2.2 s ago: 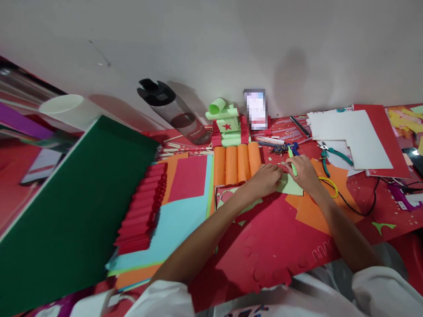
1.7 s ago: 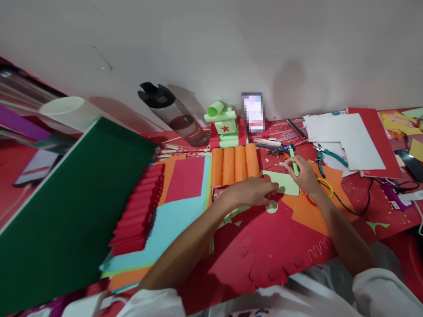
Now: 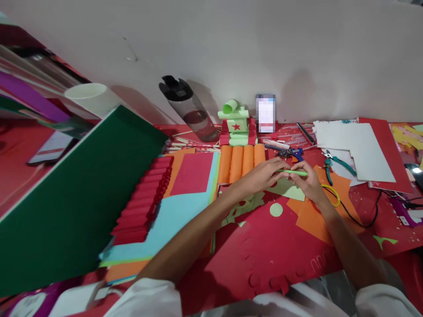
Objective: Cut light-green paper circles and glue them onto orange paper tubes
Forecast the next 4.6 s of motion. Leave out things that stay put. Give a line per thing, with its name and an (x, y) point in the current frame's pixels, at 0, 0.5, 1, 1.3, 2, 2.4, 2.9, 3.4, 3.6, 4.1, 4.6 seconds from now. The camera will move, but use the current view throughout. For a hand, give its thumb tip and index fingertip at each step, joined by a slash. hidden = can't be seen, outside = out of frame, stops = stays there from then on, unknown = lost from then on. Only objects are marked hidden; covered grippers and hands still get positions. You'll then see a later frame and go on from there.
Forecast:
light-green paper sheet: (284, 188) (284, 188) (283, 187) (283, 187) (288, 188) (279, 161) (275, 153) (250, 134) (244, 135) (253, 141) (280, 163)
light-green pen: (295, 173) (285, 160) (281, 173) (278, 181) (272, 199) stops
scissors with red and yellow handles: (330, 195) (330, 195) (330, 195) (330, 195) (330, 195) (315, 192) (316, 192) (310, 171) (302, 152) (285, 145) (304, 147)
left hand: (285, 172)/(288, 173) (272, 163)/(274, 165) (267, 184)/(264, 186) (264, 194)/(266, 196) (279, 181)/(282, 182) (271, 162)/(270, 161) (273, 159)/(268, 154) (263, 144)/(256, 144) (259, 138)/(253, 143) (265, 144)/(263, 148) (262, 153)/(272, 136)
right hand: (290, 174)/(292, 170) (285, 186)/(286, 175) (285, 192)/(287, 176) (285, 193)/(287, 175) (288, 184)/(288, 179) (311, 186)/(311, 182) (322, 197)/(314, 187) (305, 177)/(306, 162) (297, 155)/(291, 144) (267, 145)/(268, 137) (296, 161)/(290, 154)

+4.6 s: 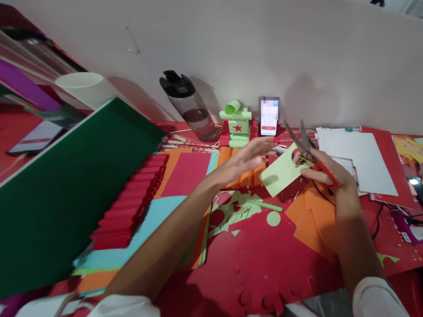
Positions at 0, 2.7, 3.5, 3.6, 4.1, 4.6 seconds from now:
light-green paper sheet: (283, 171) (258, 155) stops
scissors with red and yellow handles: (311, 157) (280, 164) (274, 162) stops
left hand: (265, 160)/(276, 142) (263, 147)/(261, 150) (261, 143)/(260, 145) (260, 142)/(260, 145) (263, 146)/(263, 148) (263, 146)/(260, 151)
right hand: (300, 170)/(293, 162) (272, 165)/(276, 171) (268, 163)/(273, 169) (268, 163)/(271, 168) (270, 162)/(266, 163) (269, 162)/(267, 164)

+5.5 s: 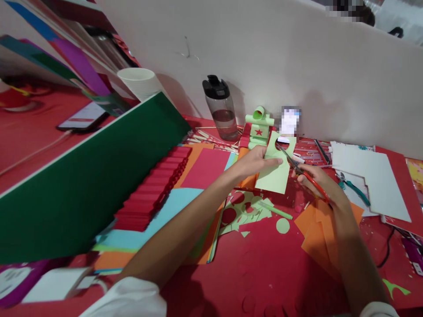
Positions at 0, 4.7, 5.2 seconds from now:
light-green paper sheet: (276, 167) hidden (262, 152)
scissors with red and yellow handles: (303, 173) hidden (289, 174)

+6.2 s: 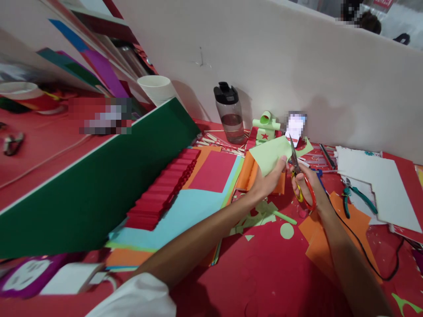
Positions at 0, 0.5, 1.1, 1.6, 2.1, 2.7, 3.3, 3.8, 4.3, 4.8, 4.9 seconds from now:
light-green paper sheet: (271, 154) (270, 153) (262, 154) (260, 153) (261, 153) (263, 154) (264, 153) (265, 151) (267, 148) stops
left hand: (287, 153)/(283, 170) (285, 154)/(283, 172) (280, 150)/(280, 168) (278, 147)/(279, 165) (277, 148)/(280, 169) (283, 148)/(284, 171) stops
right hand: (296, 174)/(287, 173) (294, 172)/(290, 176) (289, 175)/(284, 179) (293, 177)/(281, 178) (294, 176)/(281, 178) (291, 175)/(281, 176) (287, 175)/(282, 175) (289, 176)/(285, 178) (293, 176)/(290, 178) stops

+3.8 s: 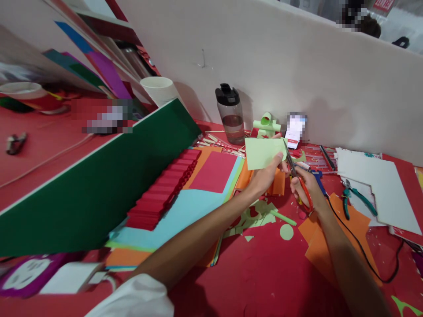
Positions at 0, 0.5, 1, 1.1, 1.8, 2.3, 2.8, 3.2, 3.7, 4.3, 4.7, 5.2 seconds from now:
light-green paper sheet: (265, 152) (267, 149) (267, 148) (267, 148) (267, 147) (267, 147) (267, 147) (274, 141) (264, 141) (268, 140) (268, 139) (271, 137)
left hand: (281, 150)/(280, 172) (284, 152)/(282, 169) (284, 152)/(280, 171) (283, 152)/(279, 172) (283, 154)/(277, 173) (286, 156)/(290, 154) (287, 157)/(284, 166) (287, 151)/(279, 159) (287, 150)/(278, 165) (285, 154)/(280, 165) (287, 154)/(280, 163) (284, 150)/(280, 163)
right hand: (289, 177)/(285, 179) (293, 178)/(290, 179) (291, 177)/(292, 181) (292, 176)/(292, 181) (296, 175)/(293, 182) (294, 176)/(292, 182) (294, 176)/(295, 185) (299, 171)/(295, 179) (287, 175)/(282, 179) (290, 177)/(286, 180) stops

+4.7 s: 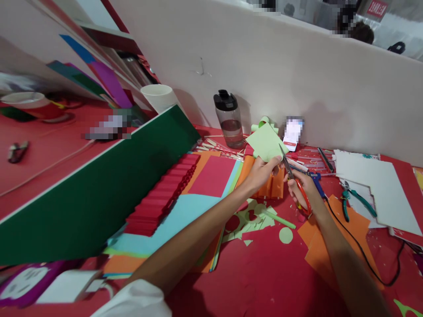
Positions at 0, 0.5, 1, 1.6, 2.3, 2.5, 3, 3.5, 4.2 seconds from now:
light-green paper sheet: (266, 143) (268, 140) (271, 141) (274, 143) (278, 141) (277, 139) (282, 141) (282, 141) (286, 142)

